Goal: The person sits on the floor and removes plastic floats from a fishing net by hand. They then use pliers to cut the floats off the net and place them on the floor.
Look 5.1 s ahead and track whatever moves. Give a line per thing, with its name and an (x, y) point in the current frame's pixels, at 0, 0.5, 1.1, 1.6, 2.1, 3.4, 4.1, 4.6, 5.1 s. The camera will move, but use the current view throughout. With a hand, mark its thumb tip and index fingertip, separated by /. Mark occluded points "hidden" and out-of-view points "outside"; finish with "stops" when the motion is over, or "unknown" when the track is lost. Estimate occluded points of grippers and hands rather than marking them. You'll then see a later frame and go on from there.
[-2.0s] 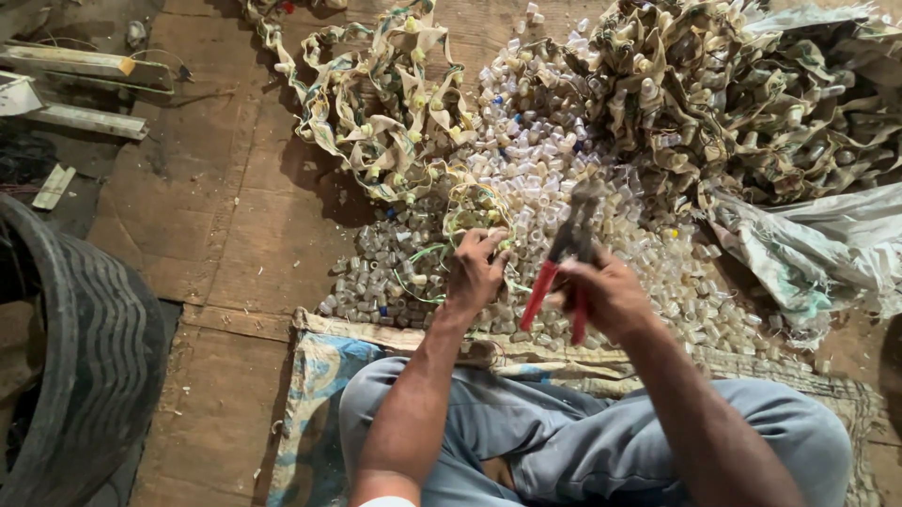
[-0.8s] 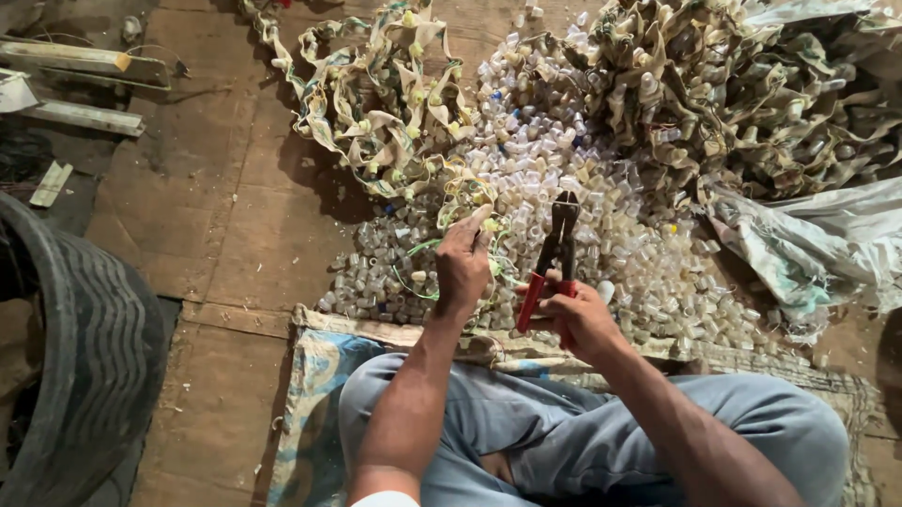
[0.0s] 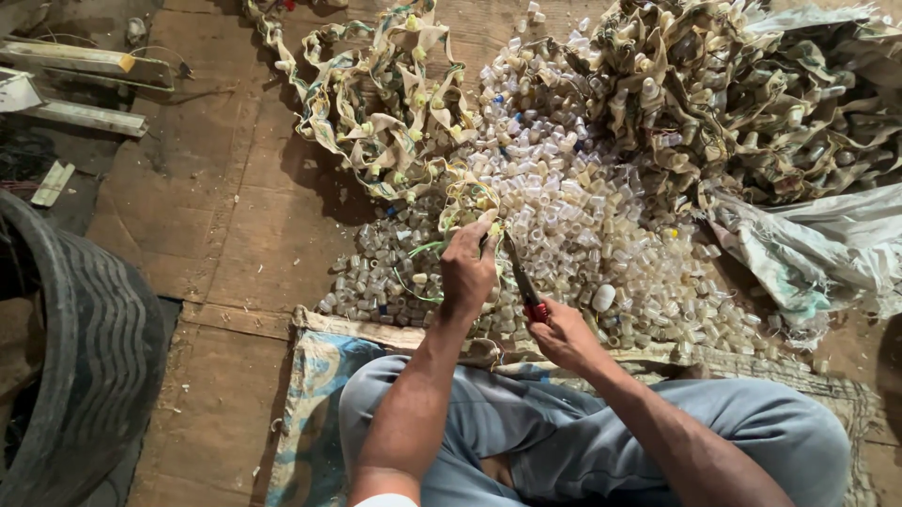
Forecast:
red-handled cutting pliers: (524, 282) (526, 281) (537, 283) (536, 274) (577, 243) (582, 239) (557, 255) (530, 273) (526, 271)
tangled beige fishing net strip with green twine: (448, 196) (450, 197) (451, 194) (450, 198) (466, 213) (461, 213) (453, 203) (451, 197) (451, 195)
left hand: (495, 239)/(488, 221) (501, 241)/(499, 221) (471, 233)/(468, 215) (478, 241)/(491, 220) (535, 277)/(541, 268) (526, 277)/(522, 256) (499, 247)/(497, 240) (486, 235)/(482, 230) (492, 239)/(491, 234)
right hand: (528, 320)/(532, 318) (529, 321)/(531, 317) (525, 298)/(532, 315) (529, 295)/(531, 300) (554, 259)/(555, 259) (553, 258)/(562, 257) (546, 267)/(547, 262) (543, 307)/(533, 283) (547, 309)/(532, 270)

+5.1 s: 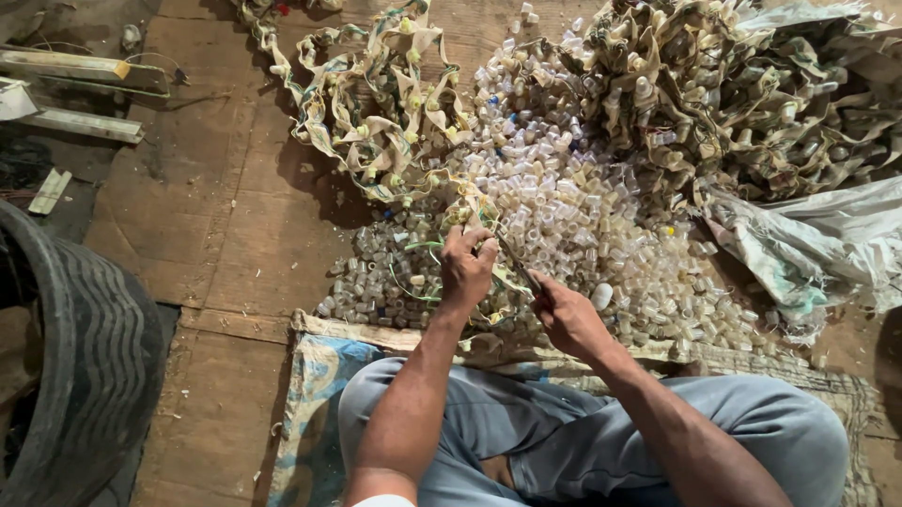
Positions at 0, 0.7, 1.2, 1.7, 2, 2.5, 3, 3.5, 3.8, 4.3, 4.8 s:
red-handled cutting pliers: (524, 273) (552, 270) (540, 271) (583, 236) (579, 243) (585, 247) (541, 273) (572, 251) (529, 270) (506, 272) (532, 278)
tangled beige fishing net strip with green twine: (448, 199) (449, 199) (450, 199) (464, 216) (466, 215) (463, 216) (450, 208) (448, 211) (445, 206) stops
left hand: (490, 241)/(489, 236) (481, 239)/(480, 231) (478, 251)/(465, 214) (530, 273)/(536, 270) (542, 272)/(531, 236) (539, 268)/(534, 249) (500, 243)/(485, 226) (498, 241)/(483, 225) (493, 231)/(492, 224) (481, 226)/(479, 220) (482, 229)/(470, 216)
right hand: (546, 310)/(530, 272) (534, 282)/(539, 300) (530, 287)/(529, 293) (553, 257)/(560, 250) (555, 260)/(561, 234) (562, 252)/(562, 254) (535, 290)/(534, 293) (539, 289)/(529, 281) (518, 308)/(517, 313) (509, 319)/(517, 291) (551, 326)/(528, 301)

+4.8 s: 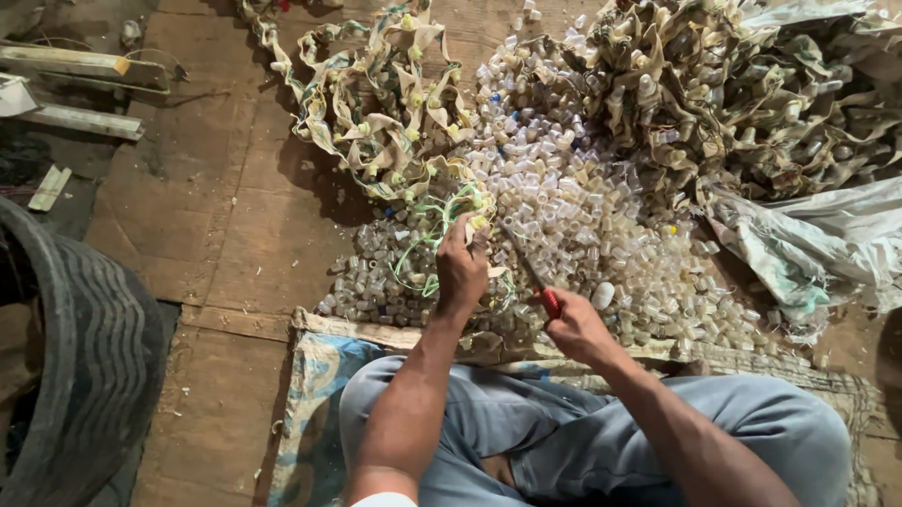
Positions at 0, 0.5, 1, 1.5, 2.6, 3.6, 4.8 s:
red-handled cutting pliers: (534, 276) (528, 271) (528, 267) (522, 264) (556, 240) (541, 254) (518, 298)
tangled beige fishing net strip with green twine: (448, 197) (448, 195) (447, 195) (448, 194) (468, 217) (448, 200) (450, 198)
left hand: (484, 226)/(472, 213) (492, 232)/(480, 215) (491, 232)/(482, 213) (491, 228)/(482, 214) (529, 304)/(531, 298) (485, 237)/(479, 216) (476, 237)/(482, 218)
right hand: (553, 324)/(530, 299) (552, 323)/(527, 300) (527, 299)/(549, 300) (523, 292)/(530, 300) (540, 268)/(543, 262) (537, 293)/(528, 274) (538, 333)/(508, 298)

